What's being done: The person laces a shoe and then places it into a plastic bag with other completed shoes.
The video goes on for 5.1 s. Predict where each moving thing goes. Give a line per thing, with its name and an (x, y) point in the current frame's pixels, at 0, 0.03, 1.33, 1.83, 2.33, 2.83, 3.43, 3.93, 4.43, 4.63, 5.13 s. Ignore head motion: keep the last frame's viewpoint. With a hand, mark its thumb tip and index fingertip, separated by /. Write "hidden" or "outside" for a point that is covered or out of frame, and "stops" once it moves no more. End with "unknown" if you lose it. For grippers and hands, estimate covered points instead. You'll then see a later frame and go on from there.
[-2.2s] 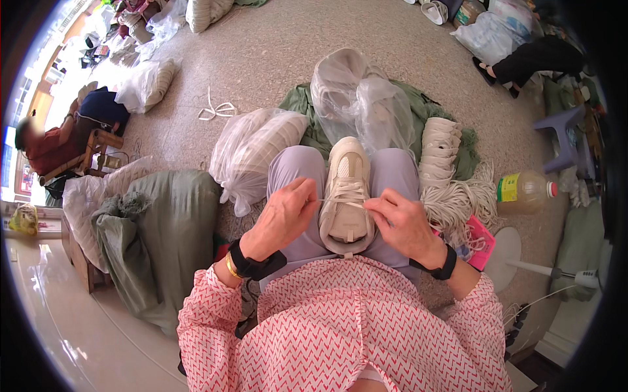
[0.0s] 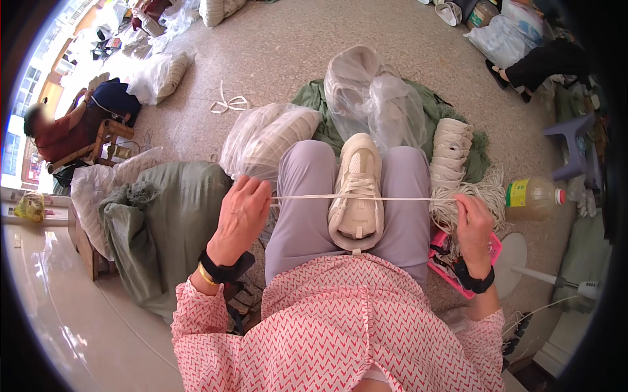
left hand: (267, 198)/(265, 197) (267, 199)/(266, 197) (141, 186)/(139, 188) (139, 187)/(136, 190) (151, 144)/(150, 143) (304, 225)/(300, 226) (338, 192)/(334, 191) (341, 196)/(341, 193) (336, 197)/(332, 194) stops
right hand: (460, 203)/(458, 196) (462, 203)/(460, 195) (508, 206)/(505, 201) (516, 218)/(514, 214) (497, 207)/(496, 211) (418, 218)/(413, 221) (390, 193)/(387, 190) (391, 196)/(388, 193) (387, 196)/(386, 193) (384, 197)/(384, 194) (381, 198)/(389, 195)

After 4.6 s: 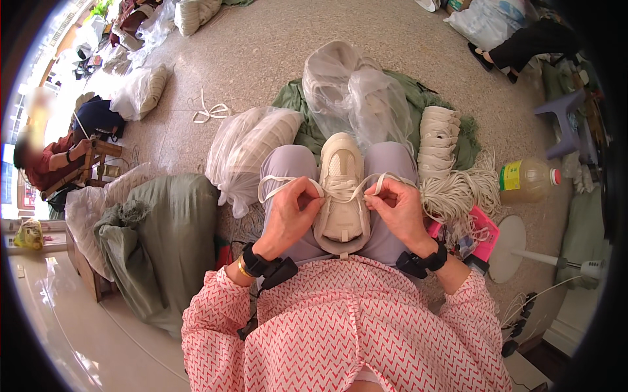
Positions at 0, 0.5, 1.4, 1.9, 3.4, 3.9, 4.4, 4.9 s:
left hand: (319, 201)/(314, 198) (320, 199)/(312, 197) (327, 204)/(320, 200) (325, 208)/(321, 199) (330, 193)/(329, 196) (220, 203)/(218, 210) (311, 196)/(311, 191) (320, 204)/(316, 206)
right hand: (369, 197)/(369, 193) (366, 198)/(374, 193) (367, 213)/(363, 202) (345, 216)/(343, 207) (369, 217)/(372, 218) (490, 202)/(489, 202) (378, 212)/(378, 202) (378, 211)/(380, 209)

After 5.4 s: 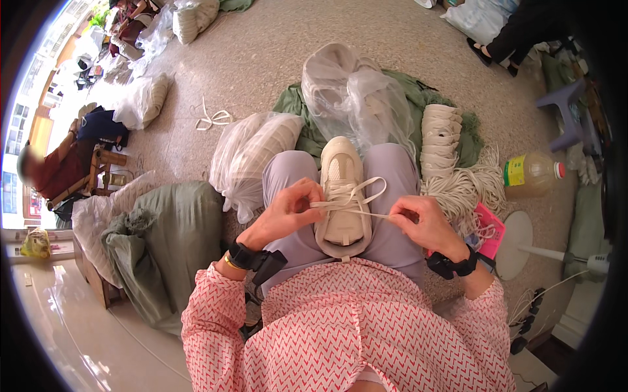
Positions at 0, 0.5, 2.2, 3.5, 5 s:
left hand: (323, 211)/(316, 210) (328, 214)/(322, 205) (245, 243)/(238, 240) (313, 174)/(314, 170) (299, 199)/(287, 193)
right hand: (392, 216)/(396, 217) (417, 215)/(417, 213) (366, 214)/(369, 205) (379, 230)/(380, 229) (393, 229)/(388, 227)

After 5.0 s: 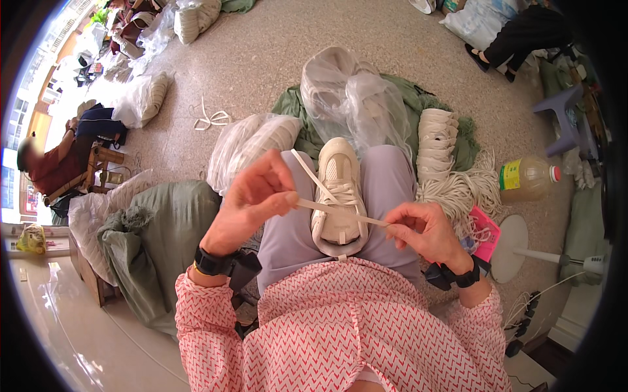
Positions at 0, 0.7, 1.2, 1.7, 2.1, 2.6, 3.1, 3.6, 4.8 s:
flat cream shoelace: (337, 203) (332, 203) (328, 202) (330, 193) (335, 192) (337, 191) (335, 190) (340, 190) (336, 188)
left hand: (299, 196)/(287, 190) (246, 184)/(239, 184) (246, 183)/(238, 184) (331, 223)/(332, 215) (328, 216)/(323, 213) (332, 212)/(327, 208) (330, 211)/(328, 209) (324, 207)/(324, 205) (327, 207)/(324, 206)
right hand: (390, 228)/(385, 226) (390, 228)/(387, 227) (366, 230)/(364, 228) (349, 227)/(349, 220) (353, 239)/(350, 233) (355, 238)/(353, 235) (345, 236)/(338, 230) (340, 235)/(342, 228) (345, 208)/(347, 205)

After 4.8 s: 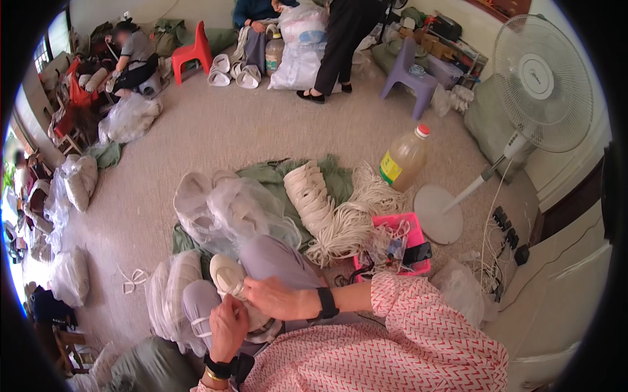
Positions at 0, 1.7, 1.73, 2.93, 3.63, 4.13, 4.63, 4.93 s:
flat cream shoelace: (237, 290) (246, 292) (247, 292) (258, 294) stops
left hand: (241, 307)/(238, 307) (240, 303)/(236, 303) (240, 303)/(236, 303) (233, 304)/(231, 303) (225, 303)/(219, 298) (234, 299)/(228, 298) (232, 303)/(223, 304) (241, 301)/(229, 300)
right hand: (254, 300)/(254, 297) (266, 292)/(268, 285) (268, 291)/(271, 284) (380, 189)/(373, 193) (373, 198)/(367, 199) (367, 203)/(363, 207) (377, 187)/(376, 189) (388, 177)/(386, 179)

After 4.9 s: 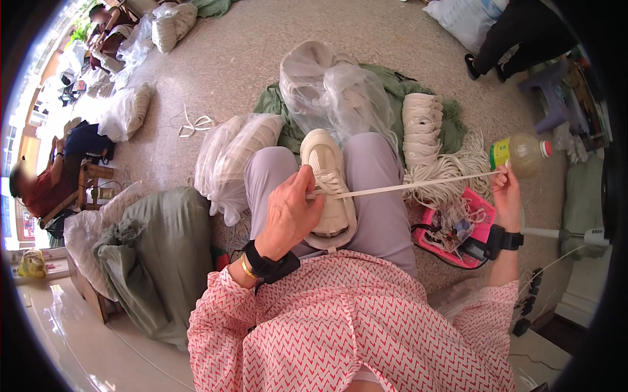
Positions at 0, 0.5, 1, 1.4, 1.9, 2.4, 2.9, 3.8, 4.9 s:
flat cream shoelace: (336, 194) (338, 194) (332, 192) (316, 187) (312, 190) (322, 185) (325, 197) (339, 195) (326, 188)
left hand: (319, 195)/(308, 188) (317, 189)/(318, 180) (299, 203)/(297, 194) (303, 199)/(307, 193) (298, 186)/(302, 178) (315, 194)/(313, 192) (301, 188)/(296, 185) (314, 198)/(310, 197) (310, 208)/(308, 199)
right hand: (508, 164)/(505, 164) (503, 168)/(499, 167) (423, 172)/(420, 165) (318, 190)/(313, 189) (318, 201)/(319, 197) (324, 202)/(328, 199) (338, 217)/(347, 219) (440, 169)/(440, 194) (341, 204)/(343, 201)

